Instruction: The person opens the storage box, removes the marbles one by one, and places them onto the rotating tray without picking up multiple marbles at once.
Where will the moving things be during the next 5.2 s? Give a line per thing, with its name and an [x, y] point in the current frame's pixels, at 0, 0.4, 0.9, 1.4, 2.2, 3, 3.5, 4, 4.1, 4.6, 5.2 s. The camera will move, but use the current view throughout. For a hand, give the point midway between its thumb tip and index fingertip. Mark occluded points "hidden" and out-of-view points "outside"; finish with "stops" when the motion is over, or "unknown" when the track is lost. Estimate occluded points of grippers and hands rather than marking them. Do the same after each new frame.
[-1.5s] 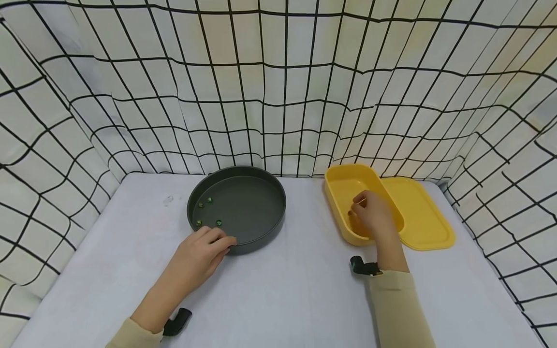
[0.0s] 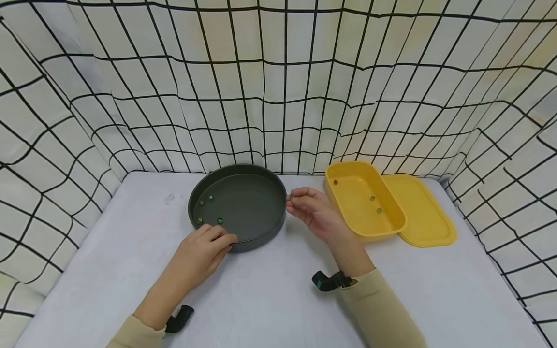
yellow-green marble: [289, 201] [270, 203] [255, 204] [245, 203] hidden hidden [231, 191] stops
right hand: [283, 196] [262, 203] [248, 202] [236, 201] [227, 213] [230, 207] [284, 198] [336, 194] [338, 201] [338, 222] [341, 228]

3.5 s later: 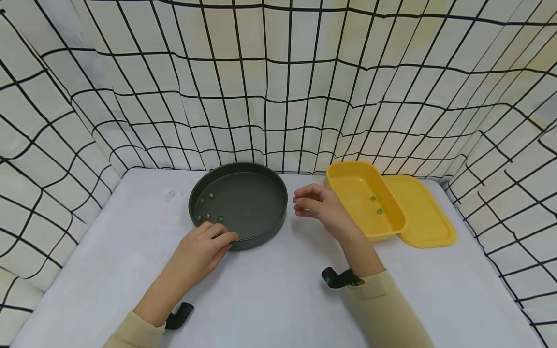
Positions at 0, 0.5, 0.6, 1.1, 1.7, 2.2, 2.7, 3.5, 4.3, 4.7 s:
red marble: hidden hidden hidden hidden hidden hidden hidden [354, 191] [330, 198] [320, 202]
right hand: [285, 197] [337, 194] [339, 201] [338, 222] [341, 227] [345, 231] [338, 219] [342, 191] [320, 196] [309, 199]

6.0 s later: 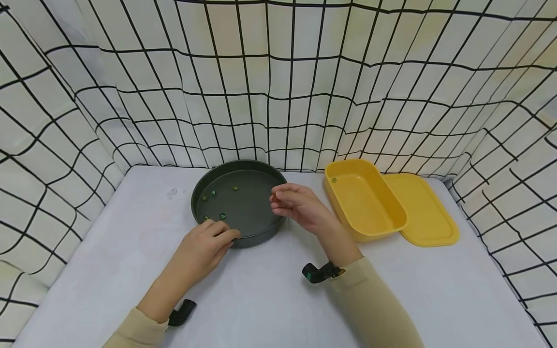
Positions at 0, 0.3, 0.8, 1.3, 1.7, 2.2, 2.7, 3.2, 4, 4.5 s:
red marble: [273, 198] [262, 201] [252, 204] hidden hidden hidden hidden [255, 196] stops
right hand: [263, 194] [253, 197] [241, 199] [234, 209] [230, 216] [229, 215] [239, 205] [288, 189] [339, 190] [335, 207]

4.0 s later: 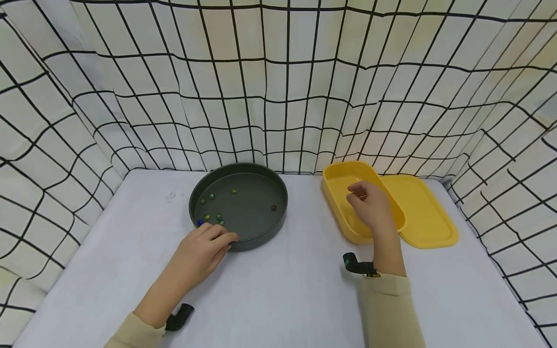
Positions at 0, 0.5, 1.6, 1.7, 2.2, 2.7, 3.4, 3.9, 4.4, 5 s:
green glass marble: hidden hidden hidden hidden hidden hidden hidden hidden [353, 190] [321, 203]
right hand: [336, 192] [333, 208] [344, 214] [343, 217] [334, 220] [331, 204] [324, 205] [340, 196] [341, 189] [312, 200]

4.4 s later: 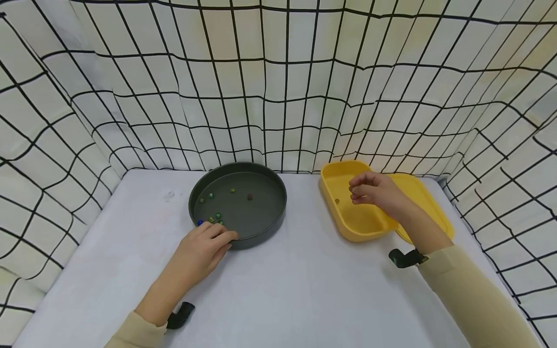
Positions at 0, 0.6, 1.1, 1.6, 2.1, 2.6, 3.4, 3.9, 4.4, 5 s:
green glass marble: [351, 189] [319, 201] [294, 205] [261, 207] [233, 212] [204, 216] stops
right hand: [339, 188] [310, 198] [285, 202] [251, 205] [233, 217] [233, 220] [289, 202] [334, 208] [342, 224] [337, 228]

